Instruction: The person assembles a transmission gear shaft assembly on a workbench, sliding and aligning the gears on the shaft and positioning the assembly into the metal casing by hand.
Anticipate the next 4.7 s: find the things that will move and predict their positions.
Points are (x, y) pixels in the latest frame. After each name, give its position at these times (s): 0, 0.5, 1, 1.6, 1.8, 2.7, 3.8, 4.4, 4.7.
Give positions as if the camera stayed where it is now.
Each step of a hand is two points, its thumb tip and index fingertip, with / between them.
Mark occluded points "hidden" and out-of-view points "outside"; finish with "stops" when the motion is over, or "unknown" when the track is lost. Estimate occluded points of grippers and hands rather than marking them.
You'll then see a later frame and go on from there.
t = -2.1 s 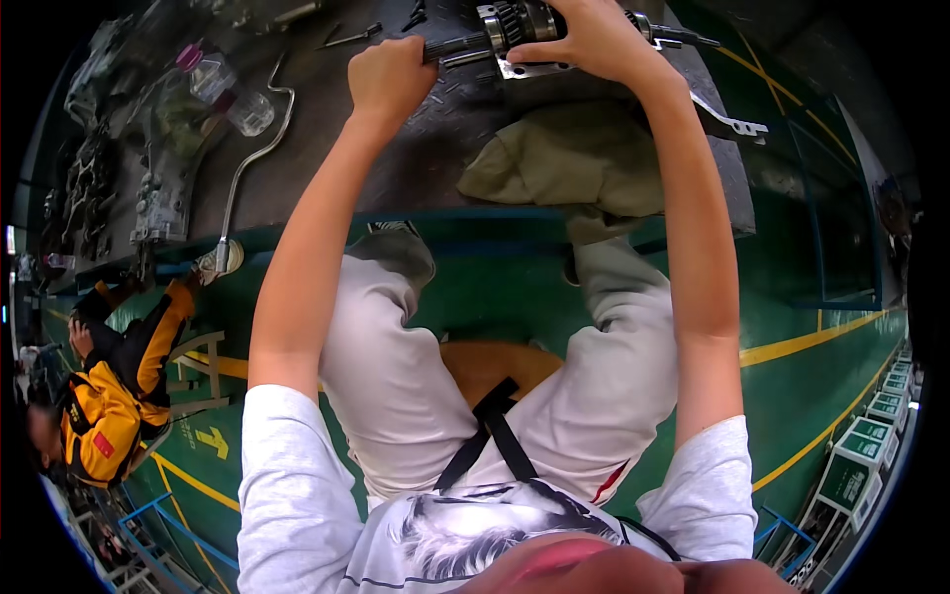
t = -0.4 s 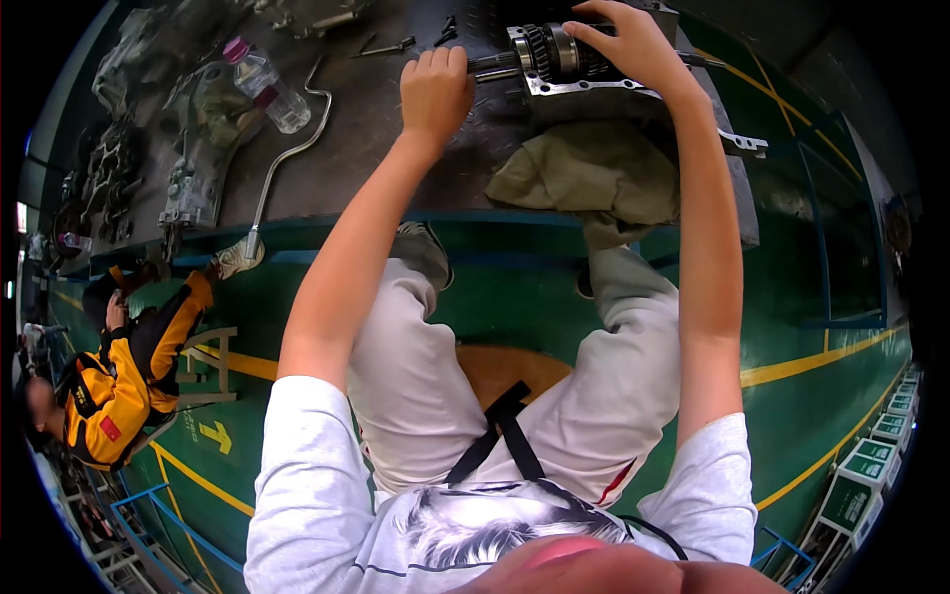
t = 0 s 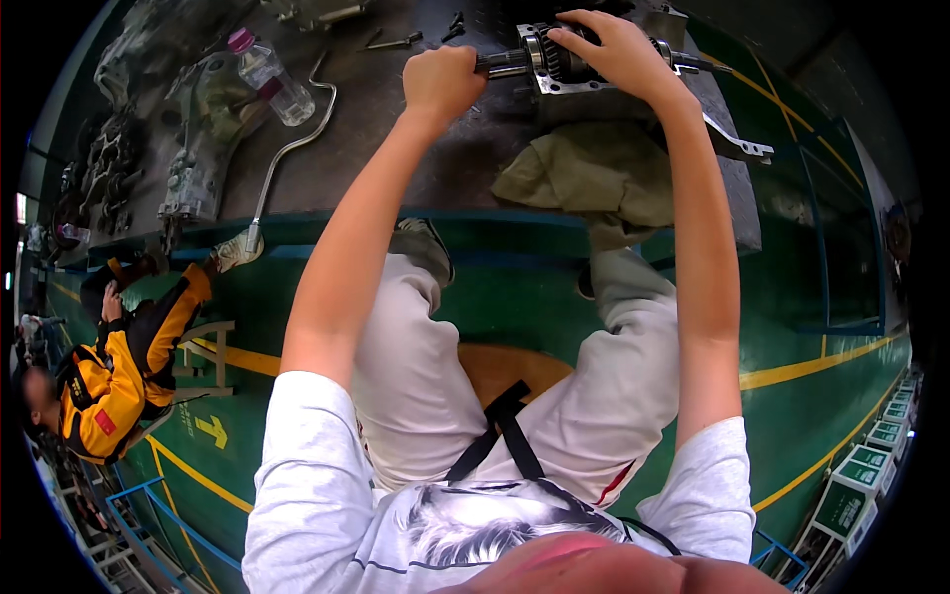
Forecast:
steel gear shaft assembly: (558, 56) (572, 51) (574, 49) (573, 49) (572, 48) (550, 41) (579, 49) (575, 49) (569, 49)
right hand: (557, 36)/(566, 17) (673, 12)/(681, 25) (672, 38)/(684, 48) (616, 3)/(624, 11) outside (554, 73)/(549, 21) outside/(617, 9) (598, 11)/(604, 18) (604, 23)/(603, 20)

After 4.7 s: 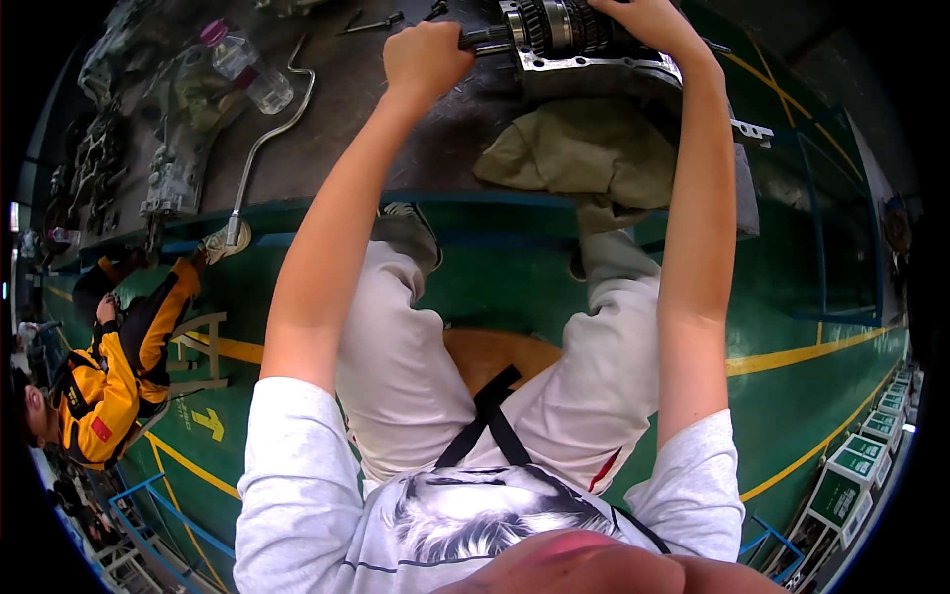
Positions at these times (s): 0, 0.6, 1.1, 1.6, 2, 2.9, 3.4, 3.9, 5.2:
steel gear shaft assembly: (561, 25) (564, 25) (562, 26) (545, 28) (547, 27) (564, 31) (559, 42) (560, 45) (574, 24)
left hand: (463, 50)/(450, 46) (465, 41)/(449, 42) (464, 42)/(449, 43) (460, 45)/(449, 47) (484, 48)/(471, 45) (463, 38)/(451, 41) (459, 38)/(450, 41) (463, 40)/(452, 44) (473, 50)/(465, 48)
right hand: outside (625, 20)/outside (636, 56)/(621, 1) (628, 45)/outside (631, 48)/(604, 3) (621, 53)/(602, 1) (621, 50)/(607, 2) (624, 53)/(608, 3) outside

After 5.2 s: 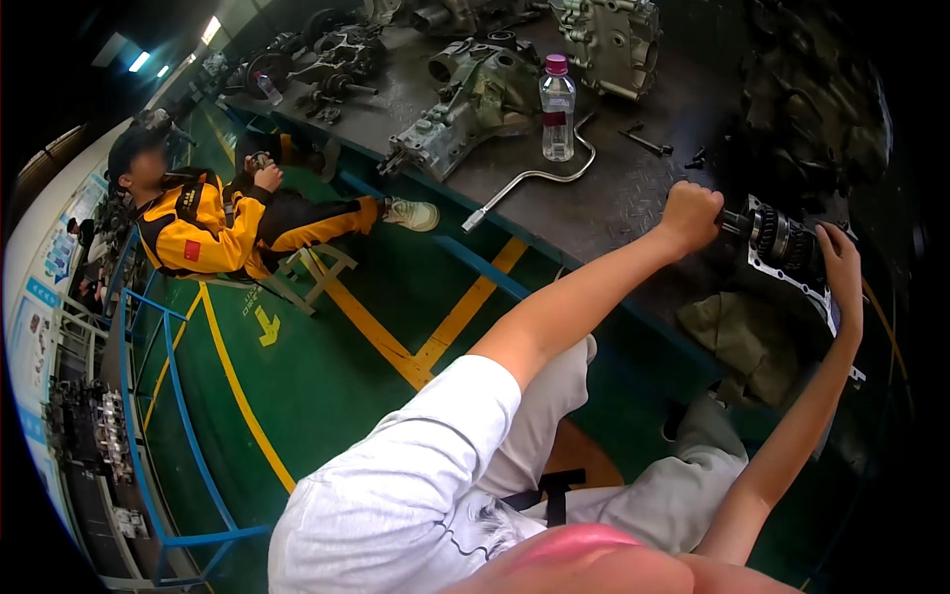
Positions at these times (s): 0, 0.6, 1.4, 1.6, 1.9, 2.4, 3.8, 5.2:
olive green cloth: (742, 342) (742, 342) (742, 342) (742, 342) (742, 342) (742, 342) (728, 329) (841, 266)
right hand: (821, 229)/(822, 221) (802, 267)/(806, 233) (802, 276)/(808, 237) (800, 274)/(804, 231) (800, 276)/(807, 227) (802, 279)/(809, 232) (739, 381)/(763, 327) (873, 269)/(882, 260)

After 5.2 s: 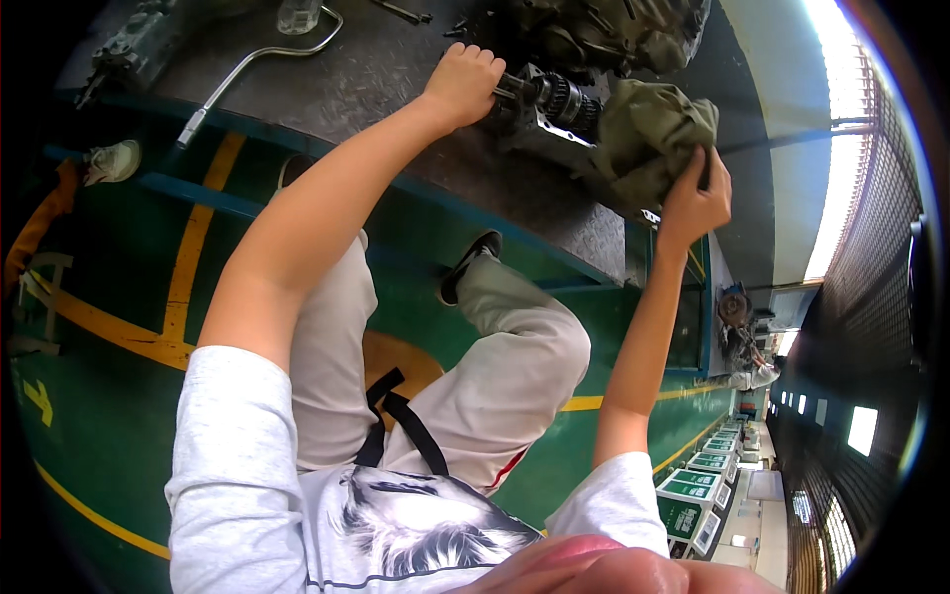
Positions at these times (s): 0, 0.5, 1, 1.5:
steel gear shaft assembly: (558, 99) (535, 101) (514, 104) (550, 76)
olive green cloth: (653, 138) (561, 83) (547, 94) (598, 70)
left hand: (485, 87)/(491, 74) (494, 85)/(487, 81) (480, 89)/(471, 83) (475, 81)/(479, 74)
right hand: (696, 148)/(703, 142) (605, 107)/(596, 87) (590, 106)/(586, 86) (629, 94)/(627, 88)

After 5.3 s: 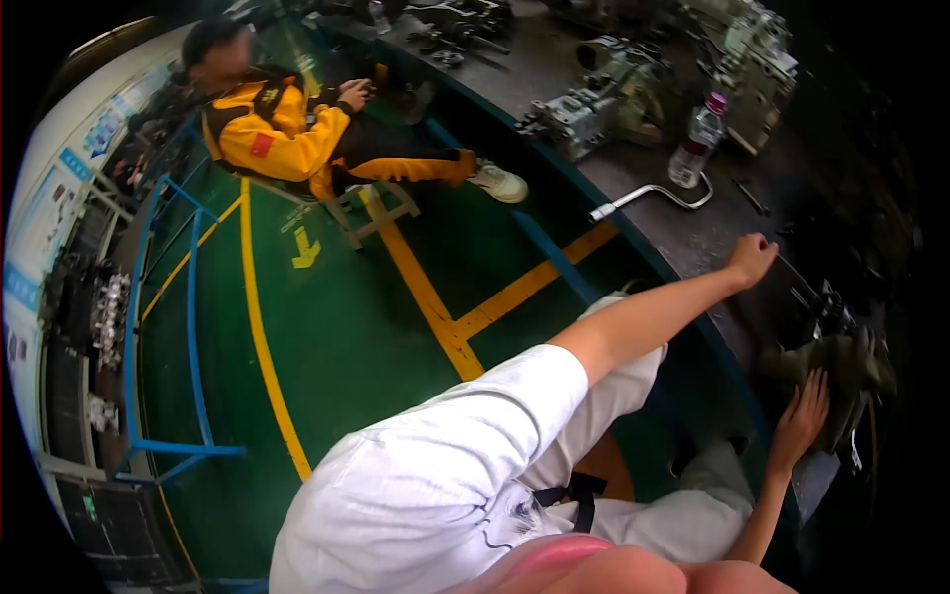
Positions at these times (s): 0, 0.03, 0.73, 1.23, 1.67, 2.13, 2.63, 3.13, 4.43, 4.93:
steel gear shaft assembly: (831, 312) (837, 328) (832, 311) (831, 313) (833, 312) (834, 312) (831, 312) (823, 303) (840, 330) (827, 318)
olive green cloth: (837, 374) (842, 389) (804, 370) (806, 377) (805, 378) (799, 370) (812, 364) (845, 379) (788, 404) (793, 399)
left hand: (770, 241)/(762, 251) (777, 248)/(768, 258) (781, 250)/(768, 265) (839, 247)/(844, 205) (830, 154)/(893, 214) (792, 273)/(794, 258) (784, 271)/(784, 256) (769, 249)/(767, 246) (783, 271)/(789, 256) (779, 281)/(787, 266)
right hand: (809, 389)/(821, 368) (807, 397)/(819, 376) (763, 375)/(772, 359) (761, 369)/(765, 343) (755, 369)/(759, 344) (747, 378)/(768, 355) (817, 407)/(830, 391) (881, 397)/(889, 390) (794, 418)/(812, 391) (838, 311)/(850, 296)

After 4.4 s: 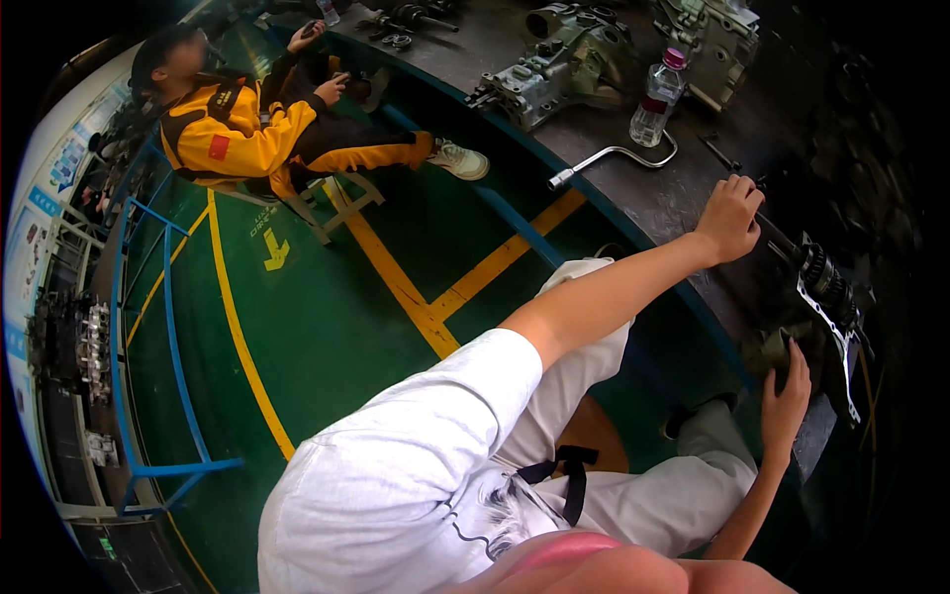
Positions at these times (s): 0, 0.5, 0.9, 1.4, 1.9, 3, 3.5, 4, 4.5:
steel gear shaft assembly: (819, 278) (805, 266) (808, 267) (806, 267) (806, 269) (800, 269) (796, 270) (799, 270) (804, 270)
left hand: (753, 221)/(757, 205) (749, 232)/(756, 216) (754, 230)/(749, 226) (756, 226)/(749, 216) (751, 228)/(746, 219) (761, 231)/(759, 223) (756, 239)/(752, 231) (758, 235)/(754, 230) (758, 244)/(764, 229)
right hand: (780, 370)/(796, 341) (815, 258)/(827, 243) (820, 242)/(821, 249) (816, 228)/(813, 233) (818, 221)/(819, 219) (805, 232)/(805, 235) (804, 238)/(806, 240) (806, 247)/(815, 238) (806, 242)/(816, 235)

